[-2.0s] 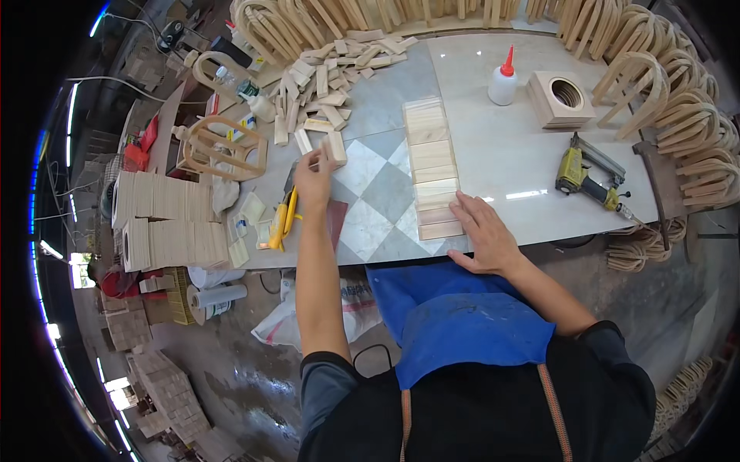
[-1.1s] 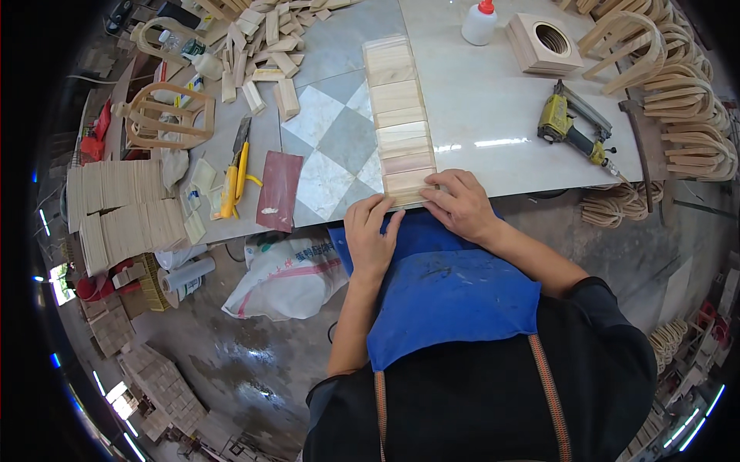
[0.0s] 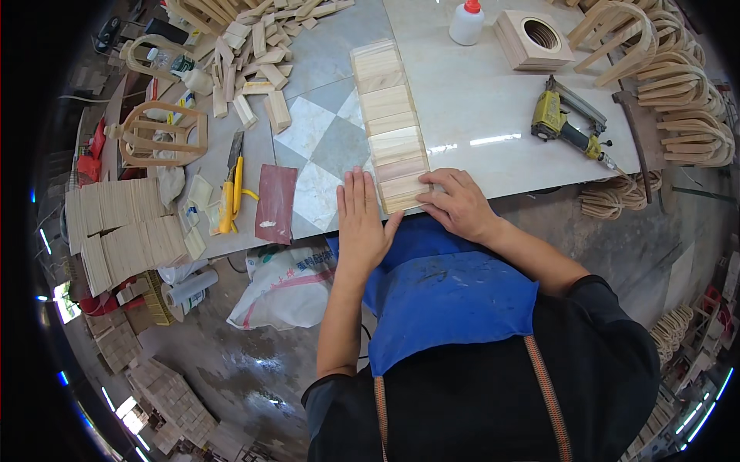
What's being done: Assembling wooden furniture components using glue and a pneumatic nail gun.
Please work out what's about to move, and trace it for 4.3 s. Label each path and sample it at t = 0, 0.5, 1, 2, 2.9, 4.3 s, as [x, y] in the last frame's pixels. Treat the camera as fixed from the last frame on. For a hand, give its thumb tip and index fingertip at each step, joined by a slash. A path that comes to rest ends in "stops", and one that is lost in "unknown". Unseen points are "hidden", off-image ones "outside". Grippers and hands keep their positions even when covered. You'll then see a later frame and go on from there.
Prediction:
left hand: [396, 209]/[371, 176] [403, 213]/[373, 177] [393, 208]/[363, 161] [399, 205]/[359, 144] [390, 198]/[384, 145] [413, 203]/[397, 139]
right hand: [427, 206]/[424, 198] [403, 214]/[407, 163] [388, 199]/[402, 144] [373, 161]/[391, 111] [372, 145]/[375, 121] outside

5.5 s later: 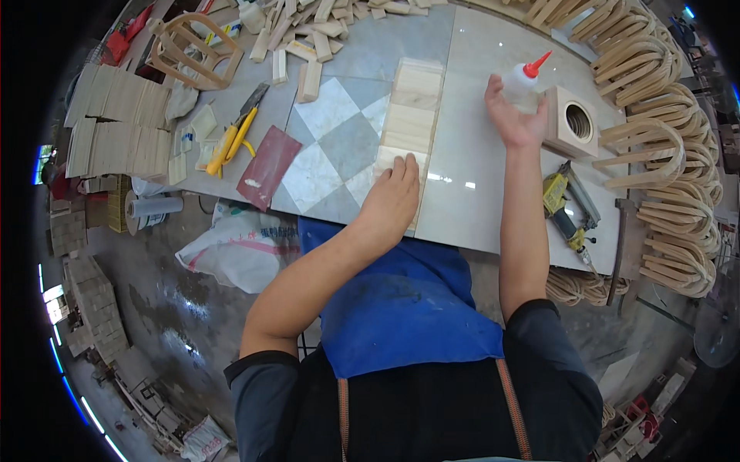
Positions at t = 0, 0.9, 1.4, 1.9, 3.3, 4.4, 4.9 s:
white glue bottle with red nozzle: [520, 83] [382, 154] [463, 115] [426, 131] [407, 168] [394, 178] [380, 192]
left hand: [398, 206]/[411, 171] [413, 211]/[418, 179] [420, 201]/[421, 172] [421, 205]/[418, 180] [423, 216]/[426, 192] [433, 221]/[430, 196] [431, 203]/[445, 174]
right hand: [535, 95]/[502, 80] [392, 164]/[396, 126] [481, 107]/[469, 110] [431, 141]/[447, 116] [414, 182]/[430, 141] [400, 198]/[408, 150] [386, 213]/[404, 161]

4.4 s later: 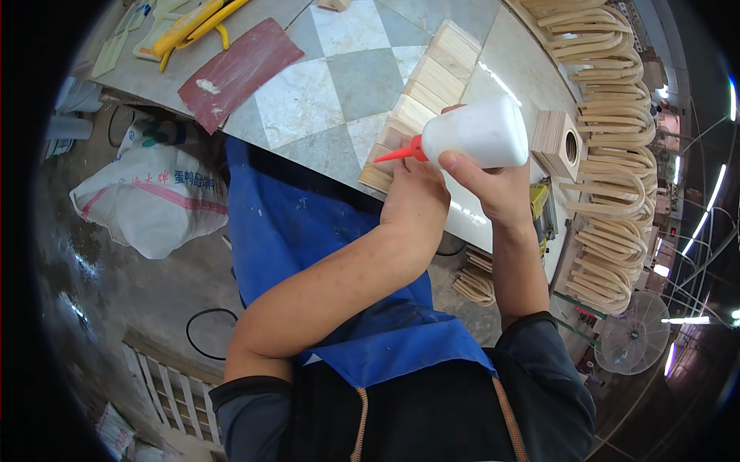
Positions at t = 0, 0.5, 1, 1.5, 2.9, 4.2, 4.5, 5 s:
white glue bottle with red nozzle: [471, 135] [449, 145] [452, 144] [461, 119] [490, 57] [501, 31] [504, 25] [507, 14]
left hand: [420, 198]/[420, 170] [418, 177]/[444, 150] [420, 183]/[437, 153] [425, 193]/[427, 163] [420, 196]/[426, 162] [414, 199]/[424, 165] stops
right hand: [444, 161]/[461, 110] [415, 175]/[450, 120] [415, 173]/[459, 122] [427, 142]/[467, 99] [462, 61]/[493, 48] [475, 31]/[506, 26] [479, 24]/[509, 20] [483, 11]/[512, 13]

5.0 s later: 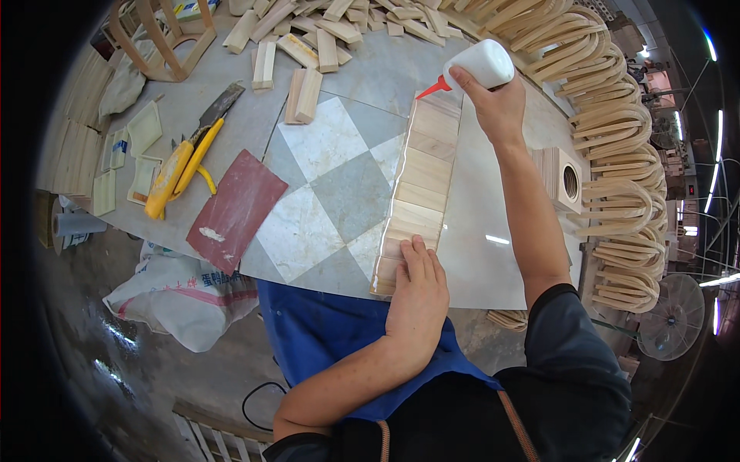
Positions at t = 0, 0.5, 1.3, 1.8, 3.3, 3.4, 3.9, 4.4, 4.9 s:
white glue bottle with red nozzle: [476, 67] [520, 115] [518, 141] [518, 151] [516, 222] [516, 226] [515, 252] [511, 274] [507, 291]
left hand: [423, 287]/[427, 253] [412, 286]/[423, 252] [406, 283]/[421, 250] [404, 279]/[417, 247] [389, 277]/[415, 244] stops
right hand: [451, 74]/[482, 60] [514, 104]/[505, 108] [507, 127]/[496, 134] [504, 138]/[494, 146] [497, 203]/[488, 206] [496, 208]/[489, 210] [495, 234]/[487, 232] [491, 254]/[482, 250] [483, 272]/[478, 266]

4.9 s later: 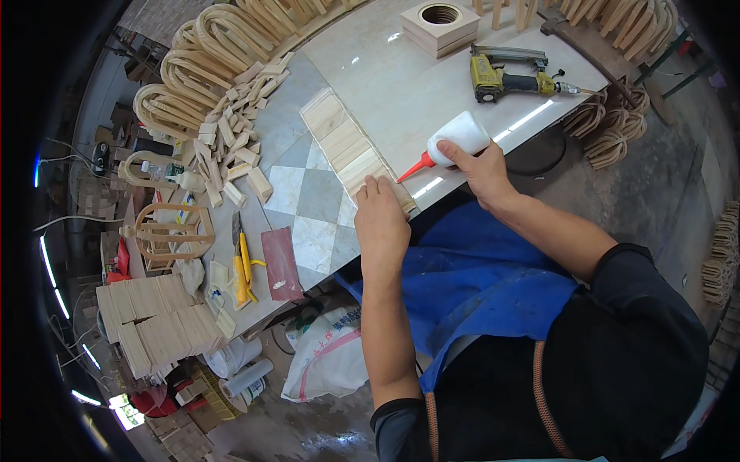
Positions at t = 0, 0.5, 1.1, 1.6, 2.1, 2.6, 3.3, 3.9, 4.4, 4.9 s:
white glue bottle with red nozzle: [457, 140] [464, 152] [477, 175] [352, 87] [275, 92] stops
yellow pneumatic nail gun: [505, 76] [505, 76] [505, 76] [505, 76] [505, 76] [505, 76] [506, 79] [537, 86] [550, 62] [554, 58]
left hand: [397, 216]/[383, 183] [397, 218]/[383, 184] [397, 217]/[384, 181] [402, 220]/[388, 185] [247, 265]/[290, 187] [147, 404]/[188, 333] [157, 309]/[225, 251] [357, 233]/[355, 229] [411, 251]/[408, 241] [385, 243]/[372, 213]
right hand: [441, 147]/[454, 144] [451, 159]/[459, 157] [470, 178]/[474, 174] [352, 69]/[342, 89] [267, 81]/[259, 98] [426, 146]/[426, 150] [510, 109]/[510, 83] [546, 105]/[539, 85] [547, 78]/[546, 57] [543, 79]/[545, 59]

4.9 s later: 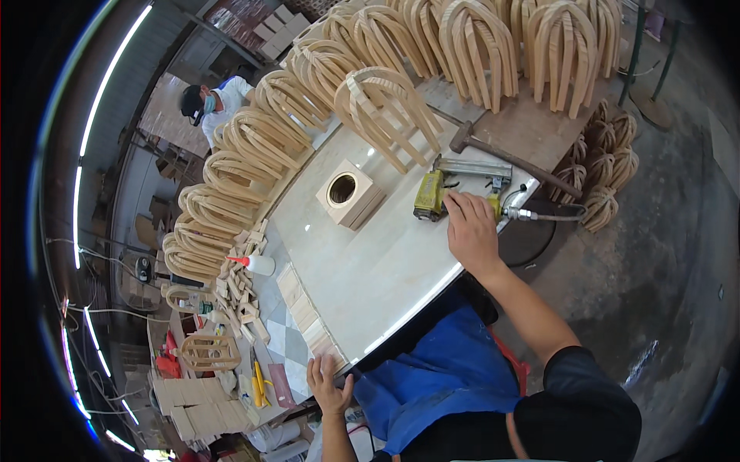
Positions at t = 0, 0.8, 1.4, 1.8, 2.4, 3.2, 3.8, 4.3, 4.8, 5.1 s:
small wooden slat: [340, 366] [339, 366] [331, 366] [337, 370] [353, 363] [362, 367] [357, 376] [357, 375] [341, 389] [341, 402]
four-legged arched wooden frame: [387, 113] [326, 64] [303, 273] stops
stack of square wooden plates with round holes: [349, 195] [349, 195] [349, 195] [349, 195] [347, 190] [357, 187] [361, 175] [282, 159] [202, 351] [277, 364]
left hand: [345, 377]/[329, 359] [350, 369]/[339, 358] [343, 366]/[336, 358] [349, 371]/[344, 364] [363, 369]/[359, 361] [369, 369]/[364, 362] [367, 382]/[361, 375] [366, 378]/[360, 372] [355, 389]/[349, 383] [355, 401]/[347, 396]
right hand: [451, 220]/[447, 198] [344, 90]/[360, 84] [337, 295]/[336, 287] [366, 318]/[360, 305] [365, 195]/[352, 187] [378, 203]/[370, 194] [371, 197]/[367, 176] [279, 177]/[289, 153] [220, 364]/[205, 344] [292, 370]/[285, 367]

